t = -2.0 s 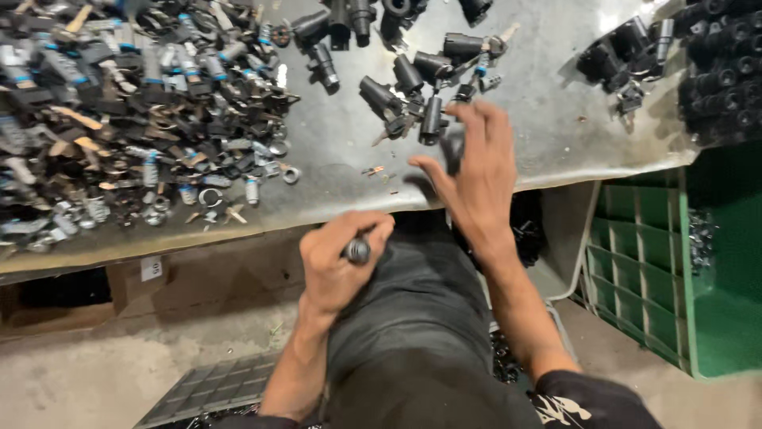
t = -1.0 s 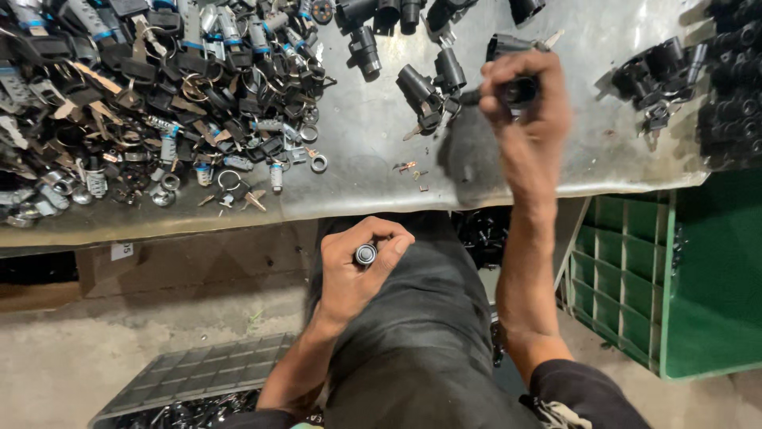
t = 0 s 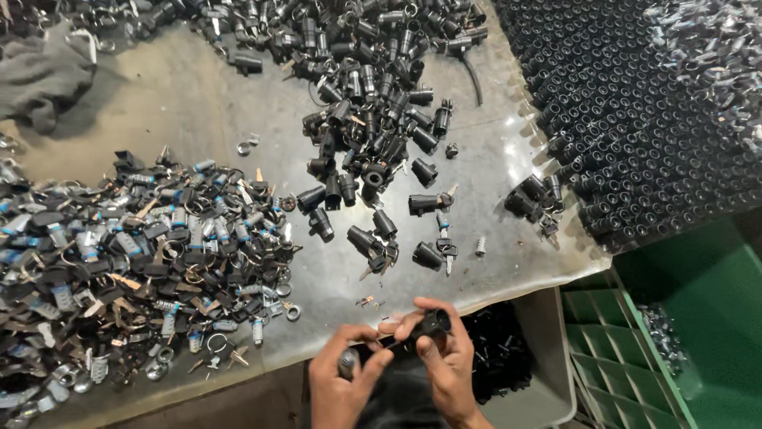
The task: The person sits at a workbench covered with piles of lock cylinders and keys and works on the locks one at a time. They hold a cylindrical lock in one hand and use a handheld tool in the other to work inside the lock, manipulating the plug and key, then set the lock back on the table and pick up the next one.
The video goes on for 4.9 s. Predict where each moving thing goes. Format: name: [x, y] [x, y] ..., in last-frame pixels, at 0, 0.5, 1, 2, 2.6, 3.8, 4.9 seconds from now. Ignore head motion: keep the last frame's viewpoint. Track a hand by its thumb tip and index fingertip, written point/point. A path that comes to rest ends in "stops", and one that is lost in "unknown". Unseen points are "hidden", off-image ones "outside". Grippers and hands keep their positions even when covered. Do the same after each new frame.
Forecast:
grey-handled screwdriver: [349, 361] [360, 371] [366, 377] [311, 401] [341, 406] [345, 421] [359, 397]
long black lock cylinder: [429, 325] [408, 329] [407, 341] [404, 373] [408, 420] outside outside
left hand: [387, 351]/[373, 333] [395, 356]/[386, 336] [393, 366]/[386, 352] [236, 421]/[305, 402] [307, 413]/[356, 420] [315, 425]/outside [337, 367]/[359, 415]
right hand: [418, 340]/[413, 302] [408, 346]/[390, 321] [418, 351]/[394, 340] [397, 387]/[381, 360] outside/[386, 407] outside outside

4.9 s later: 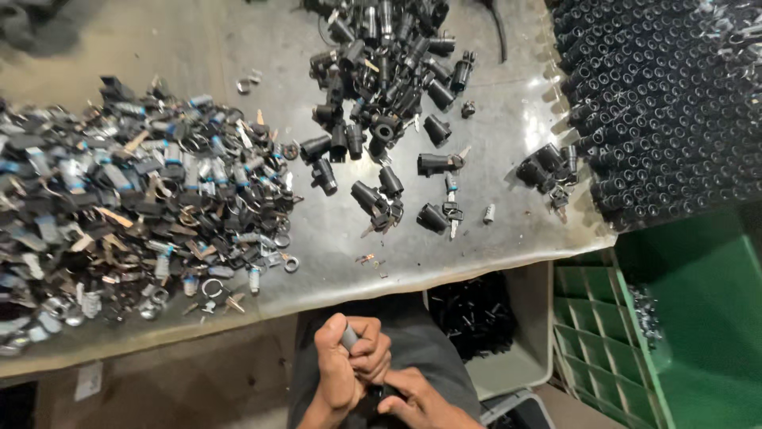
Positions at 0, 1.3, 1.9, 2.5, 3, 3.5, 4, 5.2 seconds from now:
grey-handled screwdriver: [351, 340] [336, 357] [418, 358] [427, 358] [432, 362] [423, 362] [429, 350] [371, 354]
long black lock cylinder: [386, 393] [428, 336] [462, 325] [482, 317] [505, 319] hidden hidden hidden
left hand: [331, 310]/[350, 356] [318, 342]/[340, 369] [445, 361]/[435, 352] [439, 356]/[438, 347] [446, 358]/[441, 350] [437, 360]/[433, 349] [433, 360]/[433, 342] [380, 359]/[377, 346]
right hand: [386, 409]/[381, 377] [443, 339]/[418, 325] [473, 326]/[450, 306] [492, 316]/[473, 301] [508, 311]/[504, 300] [508, 374]/[498, 362] [488, 407]/[479, 389] [260, 165]/[245, 133]

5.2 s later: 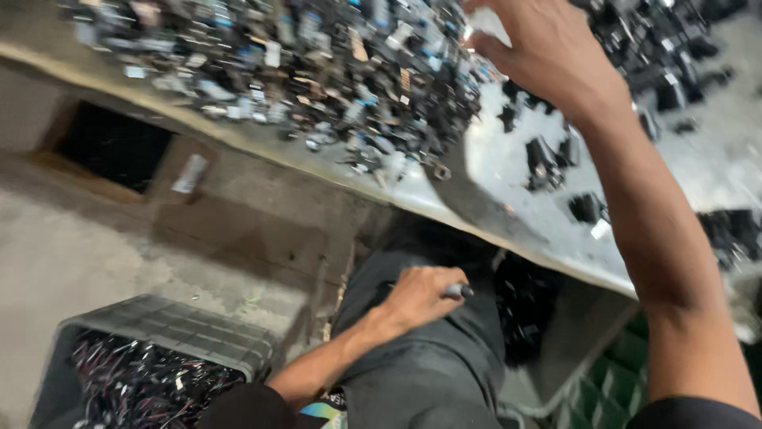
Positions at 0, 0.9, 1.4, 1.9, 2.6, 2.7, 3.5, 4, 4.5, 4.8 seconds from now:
grey-handled screwdriver: [455, 291] [475, 295] [463, 268] [446, 276] [468, 278] [468, 277] [463, 264] [441, 246] [480, 277] [460, 237]
short black lock housing: hidden [630, 148] [614, 285] [659, 267] [701, 254] stops
short black lock housing: [586, 209] [586, 209] [586, 209] [586, 209] [586, 209] [586, 209] [580, 280] [526, 299] [482, 316] [518, 312]
left hand: [461, 300]/[464, 288] [489, 303]/[490, 293] [501, 287]/[497, 294] [480, 287]/[478, 298] [502, 291]/[493, 303] [503, 289]/[495, 301] [497, 277]/[490, 288] [472, 254]/[472, 264] [471, 281]/[490, 297] [494, 224]/[492, 216]
right hand: [486, 68]/[492, 30] [614, 169]/[629, 134] [592, 293]/[608, 264] [636, 272]/[664, 256] [623, 240]/[660, 229] [582, 236]/[625, 222] [571, 276]/[598, 256] [507, 308]/[521, 279] [470, 322]/[470, 298] [521, 321]/[501, 286]

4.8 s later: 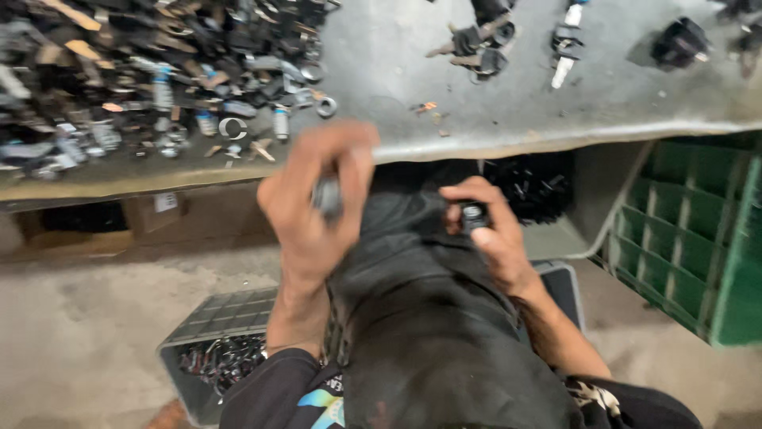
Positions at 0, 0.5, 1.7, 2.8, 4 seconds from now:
grey-handled screwdriver: [326, 197] [460, 79] [404, 198] [429, 227] [396, 215]
short black lock housing: [474, 216] [475, 212] [507, 173] [482, 190] [447, 246]
black-headed keys on a ring: [485, 60] [492, 43] [448, 183] [446, 196] hidden
left hand: [363, 157]/[358, 145] [462, 80]/[482, 51] [452, 192]/[447, 173] [453, 206]/[444, 188] [349, 218]/[413, 231]
right hand: [474, 231]/[447, 194] [479, 228]/[468, 200] [480, 167]/[485, 159] [511, 201]/[477, 177] [434, 261]/[430, 229]

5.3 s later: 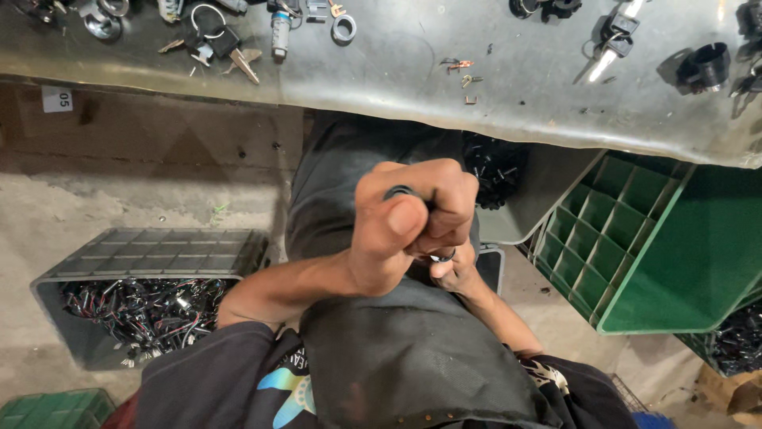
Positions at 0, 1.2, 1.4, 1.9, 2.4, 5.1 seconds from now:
grey-handled screwdriver: [401, 198] [417, 214] [393, 207] [433, 217] [480, 227] [208, 172]
left hand: [406, 204]/[428, 234] [439, 191]/[426, 225] [389, 193]/[409, 246] [451, 214]/[435, 262] [500, 229]/[459, 257] [168, 135]/[221, 171]
right hand: [439, 274]/[418, 244] [428, 284]/[414, 253] [431, 282]/[418, 262] [428, 295]/[418, 262] [422, 298]/[415, 265] unknown

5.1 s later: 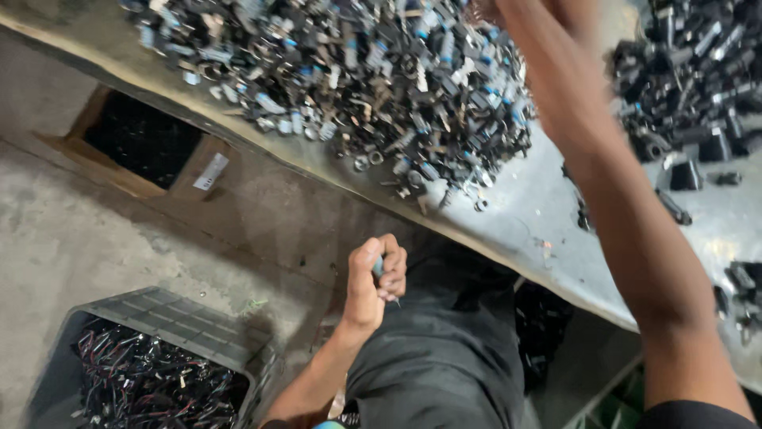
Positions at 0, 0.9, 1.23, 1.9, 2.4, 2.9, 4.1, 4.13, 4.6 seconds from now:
grey-handled screwdriver: [380, 269] [513, 311] [502, 317] [515, 316] [545, 317] [534, 328] [355, 81] [364, 117] [524, 326]
blue-banded lock plug with keys: [656, 273] [656, 273] [656, 273] [615, 301] [583, 297] [568, 301] hidden hidden hidden
left hand: [375, 241]/[383, 272] [534, 316]/[513, 333] [520, 321]/[499, 339] [557, 336]/[545, 322] [578, 317]/[582, 291] [564, 316]/[569, 295] [409, 50]/[388, 45] [416, 83]/[397, 88] [543, 322]/[553, 316]

